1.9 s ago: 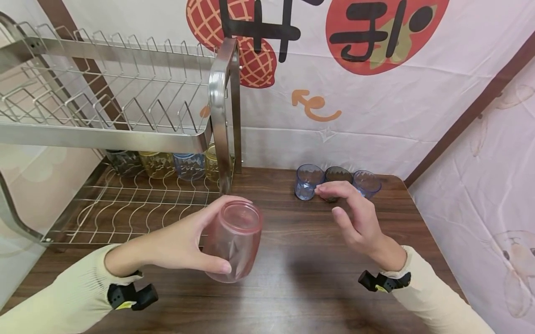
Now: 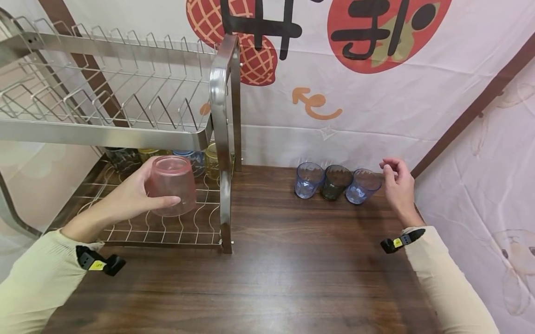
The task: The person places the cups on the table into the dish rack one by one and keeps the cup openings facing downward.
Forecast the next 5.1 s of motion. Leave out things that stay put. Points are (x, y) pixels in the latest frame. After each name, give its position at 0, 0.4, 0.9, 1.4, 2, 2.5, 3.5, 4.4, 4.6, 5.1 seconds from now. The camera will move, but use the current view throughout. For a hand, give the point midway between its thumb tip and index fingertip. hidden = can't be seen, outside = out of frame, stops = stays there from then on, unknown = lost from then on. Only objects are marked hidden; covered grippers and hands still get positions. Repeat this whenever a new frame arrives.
pink translucent cup: (172, 186) (181, 180) (194, 178) (200, 178) (206, 180) (208, 180) stops
left hand: (168, 180) (176, 175) (186, 175) (193, 176) (197, 178) (200, 179) (202, 184) (200, 183) (197, 181) (185, 177)
right hand: (374, 161) (372, 167) (366, 174) (358, 181) (357, 184) stops

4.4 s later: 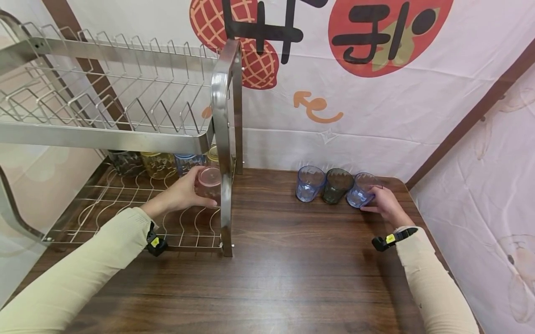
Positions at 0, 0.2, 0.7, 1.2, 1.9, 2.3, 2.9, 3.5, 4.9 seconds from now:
blue translucent cup: (362, 190) (362, 190) (363, 190) (365, 190) (376, 187) (380, 184) (377, 178) (367, 180) (332, 200)
left hand: (202, 185) (198, 183) (187, 179) (182, 179) (172, 185) (172, 192) (173, 198) (189, 219) (260, 222)
right hand: (358, 188) (358, 189) (359, 189) (362, 189) (370, 187) (375, 183) (372, 177) (361, 178) (329, 187)

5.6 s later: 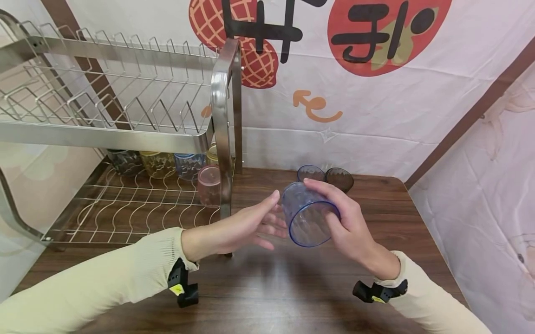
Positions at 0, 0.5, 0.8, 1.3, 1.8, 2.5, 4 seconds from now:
blue translucent cup: (308, 214) (295, 220) (294, 222) (292, 221) (291, 221) (287, 223) (256, 234)
left hand: (272, 203) (280, 203) (284, 206) (287, 206) (283, 206) (279, 212) (252, 223)
right hand: (306, 196) (296, 203) (298, 202) (294, 207) (288, 218) (292, 223) (312, 194)

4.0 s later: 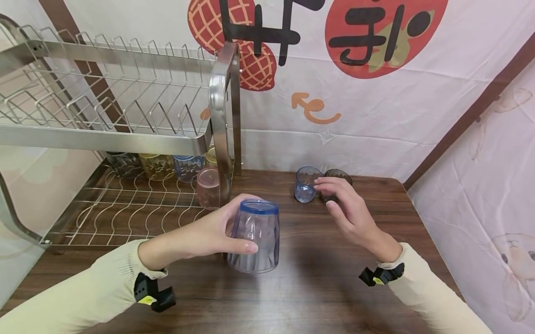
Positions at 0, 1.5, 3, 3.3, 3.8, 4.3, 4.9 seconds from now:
blue translucent cup: (255, 236) (205, 229) (170, 186) (169, 186) (173, 185) (177, 184) (178, 185)
left hand: (251, 224) (199, 218) (163, 179) (161, 179) (166, 179) (169, 179) (170, 181)
right hand: (310, 195) (338, 169) (329, 187) stops

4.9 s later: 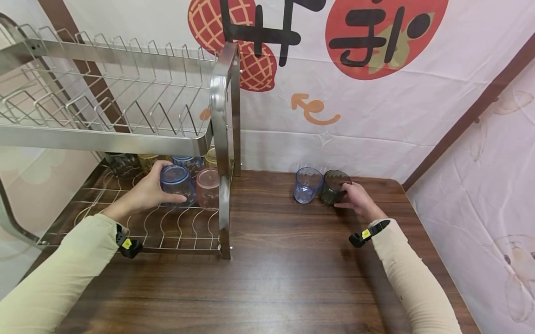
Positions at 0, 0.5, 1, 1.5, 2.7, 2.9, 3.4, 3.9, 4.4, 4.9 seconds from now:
dark gray translucent cup: (335, 187) (335, 187) (335, 187) (335, 187) (337, 187) (338, 186) (343, 182) (345, 181) (347, 177) (346, 174)
left hand: (169, 181) (167, 182) (168, 184) (165, 180) (151, 168) (150, 166) (152, 166) (156, 179) (161, 193) (173, 208)
right hand: (328, 188) (329, 187) (329, 187) (329, 187) (332, 187) (334, 185) (338, 182) (340, 180) (343, 175) (342, 172)

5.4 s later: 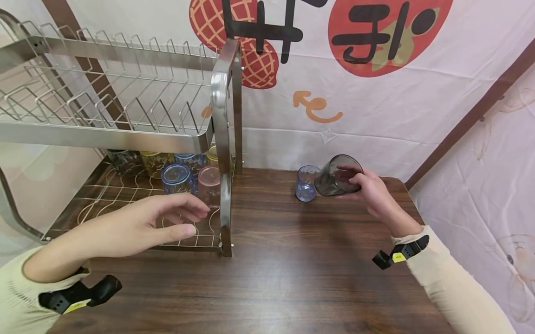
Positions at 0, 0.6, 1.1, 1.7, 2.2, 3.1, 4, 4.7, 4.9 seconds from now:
dark gray translucent cup: (339, 176) (326, 182) (315, 193) (300, 209) (291, 214) (280, 215) (274, 215) (274, 221) (275, 223)
left hand: (192, 220) (228, 239) (246, 231) (260, 213) (267, 203) (272, 201) (268, 209) (268, 213) (269, 215)
right hand: (334, 172) (321, 179) (310, 187) (294, 193) (287, 196) (279, 206) (292, 198) (314, 166) (317, 162)

